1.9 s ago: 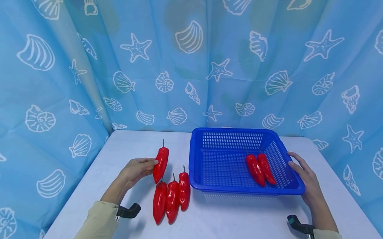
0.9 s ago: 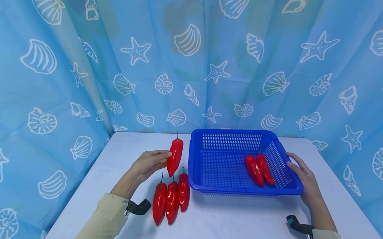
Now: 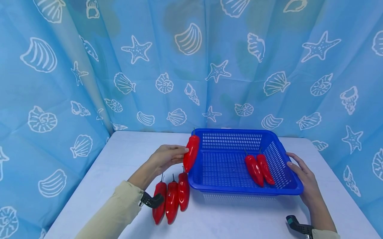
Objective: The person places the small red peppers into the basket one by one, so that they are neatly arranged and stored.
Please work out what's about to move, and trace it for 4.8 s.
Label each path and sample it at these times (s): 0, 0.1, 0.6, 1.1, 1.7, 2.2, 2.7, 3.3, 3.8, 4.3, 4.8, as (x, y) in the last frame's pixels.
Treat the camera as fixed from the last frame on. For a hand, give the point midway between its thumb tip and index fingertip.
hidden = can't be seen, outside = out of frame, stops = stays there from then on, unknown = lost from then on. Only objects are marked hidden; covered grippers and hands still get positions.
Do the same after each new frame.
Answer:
small red pepper: (191, 153) (194, 155) (206, 154) (211, 154) (222, 153) (232, 157) (237, 160) (239, 165) (241, 173) (236, 172) (243, 172)
left hand: (191, 148) (193, 149) (204, 148) (209, 148) (220, 148) (229, 151) (235, 155) (237, 160) (237, 161) (232, 162) (239, 164)

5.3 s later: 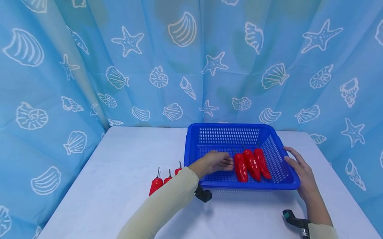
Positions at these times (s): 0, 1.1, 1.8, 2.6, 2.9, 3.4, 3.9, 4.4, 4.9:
small red pepper: (156, 185) (156, 185) (156, 185) (156, 185) (156, 185) (156, 185) (142, 210) (144, 210) (138, 204)
left hand: (232, 156) (207, 149) (182, 154) (154, 169) (152, 176) (155, 183) (161, 188) (162, 193) (158, 186)

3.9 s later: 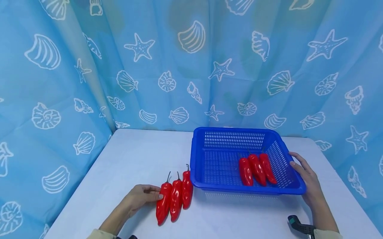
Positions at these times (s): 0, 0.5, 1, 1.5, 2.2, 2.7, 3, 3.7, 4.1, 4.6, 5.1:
small red pepper: (163, 202) (166, 203) (162, 196) (166, 184) (178, 173) (189, 164) (195, 162) (205, 160) (210, 159) (218, 161) (221, 160)
left hand: (166, 190) (168, 195) (164, 188) (168, 176) (178, 164) (188, 158) (193, 156) (202, 152) (207, 153) (215, 153) (219, 154)

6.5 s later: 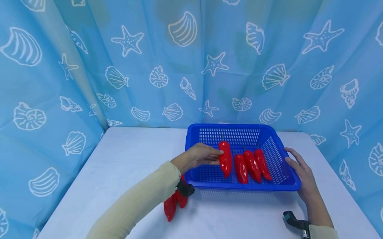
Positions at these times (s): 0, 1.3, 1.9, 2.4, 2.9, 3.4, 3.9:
small red pepper: (226, 159) (232, 165) stops
left hand: (224, 152) (230, 160) (227, 161) (228, 151) (221, 147) (210, 146) (203, 147)

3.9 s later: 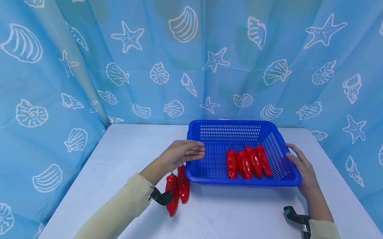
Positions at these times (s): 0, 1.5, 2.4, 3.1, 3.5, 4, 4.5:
left hand: (204, 143) (182, 154) (171, 166) (169, 174) (172, 179) (173, 185) (171, 184)

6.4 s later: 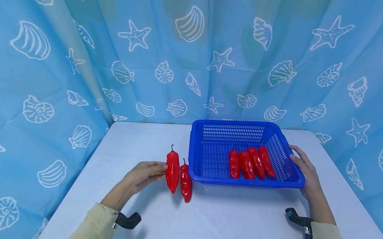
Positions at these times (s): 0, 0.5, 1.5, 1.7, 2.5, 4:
small red pepper: (172, 171) (174, 168) (181, 160) (182, 159) (191, 157) (204, 152)
left hand: (172, 163) (174, 159) (180, 153) (181, 152) (189, 149) (201, 144)

